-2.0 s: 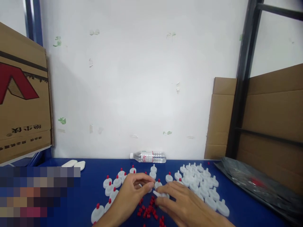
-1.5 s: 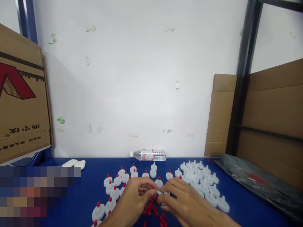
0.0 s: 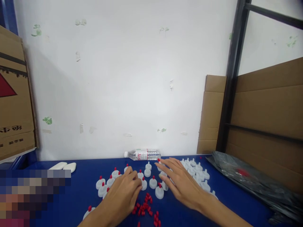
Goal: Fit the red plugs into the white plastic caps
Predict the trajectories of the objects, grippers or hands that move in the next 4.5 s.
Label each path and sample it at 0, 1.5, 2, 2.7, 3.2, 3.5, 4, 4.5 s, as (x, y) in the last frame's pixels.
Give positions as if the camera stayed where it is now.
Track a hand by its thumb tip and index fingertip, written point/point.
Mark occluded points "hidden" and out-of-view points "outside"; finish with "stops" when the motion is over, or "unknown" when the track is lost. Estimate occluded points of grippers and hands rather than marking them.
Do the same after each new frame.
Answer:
white plastic cap: (162, 166) (156, 173) stops
small red plug: hidden hidden hidden (140, 172) (140, 176) (140, 176) (141, 176) (148, 162)
left hand: (140, 183)/(142, 192) (135, 189)/(137, 195) (136, 176)/(138, 175) (138, 173)/(142, 175) (136, 175)/(137, 183) (137, 178)/(138, 188) (139, 176)/(139, 188) (137, 193)/(140, 197)
right hand: (163, 177)/(155, 166) (162, 179)/(156, 174) (147, 174)/(144, 175) (156, 183)/(144, 182) (147, 182)/(147, 186) (146, 181)/(149, 188) (149, 178)/(145, 185) (150, 169)/(147, 171)

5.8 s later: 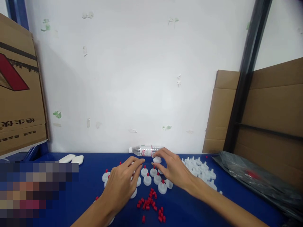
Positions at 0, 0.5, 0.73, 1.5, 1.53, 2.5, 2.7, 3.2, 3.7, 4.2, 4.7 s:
white plastic cap: (157, 160) (149, 170) (152, 172) (151, 175) (151, 175) (162, 165) stops
white plastic cap: hidden hidden hidden (178, 169) (178, 169) (178, 169) (178, 169) (178, 169) (176, 163) (173, 161) (168, 153)
small red plug: hidden hidden hidden (144, 170) (144, 170) (162, 161) stops
left hand: (140, 166)/(146, 162) (146, 165)/(147, 167) (147, 168)/(147, 170) (147, 170)/(140, 187) (146, 170)/(140, 187) (142, 190)/(155, 195) (144, 189)/(151, 197) (146, 190)/(148, 195) (146, 177)/(151, 178) (145, 176)/(149, 181) (143, 171)/(144, 173)
right hand: (154, 163)/(153, 158) (154, 176)/(148, 176) (157, 176)/(150, 178) (155, 176)/(155, 189) (155, 176)/(155, 189) (169, 153)/(174, 160) (175, 162)/(176, 158) (175, 170)/(174, 163) (176, 168)/(175, 162) (172, 167)/(168, 161) (167, 158)/(161, 154)

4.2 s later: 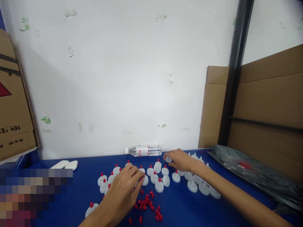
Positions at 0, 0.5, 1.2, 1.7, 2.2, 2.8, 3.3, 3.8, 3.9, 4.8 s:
white plastic cap: (169, 159) (162, 152) (150, 166) (148, 169) (148, 175) (163, 157) (172, 163) (171, 166) stops
white plastic cap: hidden hidden hidden hidden hidden hidden hidden (182, 170) (183, 169) (161, 189)
small red plug: hidden hidden (143, 171) (142, 172) (150, 164) (158, 157) (169, 159) (171, 161) stops
left hand: (141, 177)/(145, 181) (138, 172)/(140, 174) (143, 173)/(147, 170) (140, 173)/(143, 180) (143, 175)/(142, 189) (116, 215)/(120, 220) unknown
right hand: (169, 165)/(164, 160) (162, 157)/(157, 153) (148, 170)/(148, 164) (146, 176)/(149, 169) (147, 182)/(146, 173) (160, 159)/(161, 158) (169, 164)/(168, 158) (180, 168)/(176, 164) (183, 174)/(178, 168) (162, 200)/(155, 184)

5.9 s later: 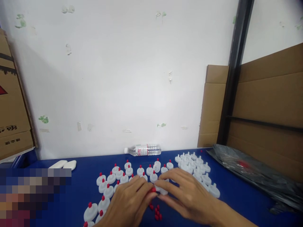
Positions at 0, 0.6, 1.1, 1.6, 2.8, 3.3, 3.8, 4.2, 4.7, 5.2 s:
white plastic cap: (162, 189) (169, 200) stops
white plastic cap: hidden hidden (183, 164) (181, 163) (162, 191) (162, 195) (173, 165) (179, 165) (179, 164) (178, 173)
small red plug: (154, 189) (167, 194) (170, 193) stops
small red plug: hidden hidden hidden hidden hidden hidden (170, 165) (178, 161) (179, 164) (179, 168)
left hand: (151, 190)/(155, 190) (135, 185)/(143, 189) (137, 186)/(141, 191) (138, 182)/(143, 187) (147, 192)/(154, 187) (148, 193)/(152, 203) (139, 181)/(145, 186) (137, 191)/(150, 194) (141, 194)/(145, 201) (141, 194)/(145, 203)
right hand: (162, 194)/(156, 184) (167, 202)/(167, 196) (182, 166)/(182, 161) (182, 166)/(178, 161) (162, 202)/(154, 183) (160, 205)/(154, 183) (172, 167)/(169, 165) (177, 162)/(176, 162) (176, 161)/(175, 161) (178, 164)/(177, 168)

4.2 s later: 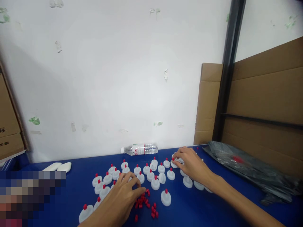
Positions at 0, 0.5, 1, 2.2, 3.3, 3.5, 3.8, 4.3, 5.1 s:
white plastic cap: (175, 163) (175, 162) (174, 172) stops
white plastic cap: hidden hidden hidden (179, 165) (158, 186) (158, 188) (157, 190) (156, 202) (180, 159)
small red plug: (173, 159) (174, 163) (174, 167) stops
left hand: (133, 190)/(146, 192) (138, 193)/(142, 200) (138, 193)/(141, 202) (137, 191)/(141, 197) (143, 188)/(152, 189) (144, 192)/(153, 193) (146, 191)/(152, 192) (146, 199)/(145, 214) (136, 189)/(138, 196)
right hand: (174, 160)/(173, 160) (172, 159)/(171, 159) (174, 161)/(174, 166) (180, 168)/(173, 165) (160, 196)/(151, 180) (158, 199)/(150, 181) (154, 202)/(149, 183) (153, 217)/(147, 192) (177, 158)/(178, 159)

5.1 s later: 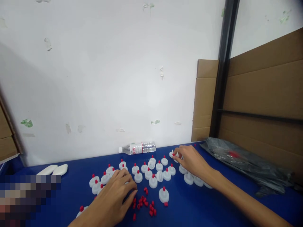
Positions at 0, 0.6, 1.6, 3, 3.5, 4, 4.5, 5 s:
white plastic cap: (177, 157) (172, 164) stops
white plastic cap: hidden (184, 160) (166, 159) (153, 198) (171, 156) (176, 156) (177, 157) (173, 159)
small red plug: hidden hidden hidden (145, 198) (165, 156) (172, 153) (176, 153) (173, 154)
left hand: (134, 188)/(135, 195) (132, 192)/(132, 203) (134, 184)/(139, 185) (140, 196)/(144, 207) (124, 183)/(123, 193) (103, 214)/(110, 215) (108, 209)/(113, 213) (127, 184)/(134, 188)
right hand: (175, 156)/(175, 157) (183, 157)/(184, 159) (167, 163)/(162, 154) (153, 208)/(147, 190) (168, 158)/(166, 156) (173, 154)/(172, 156) (176, 155)/(175, 156) (177, 153)/(177, 157)

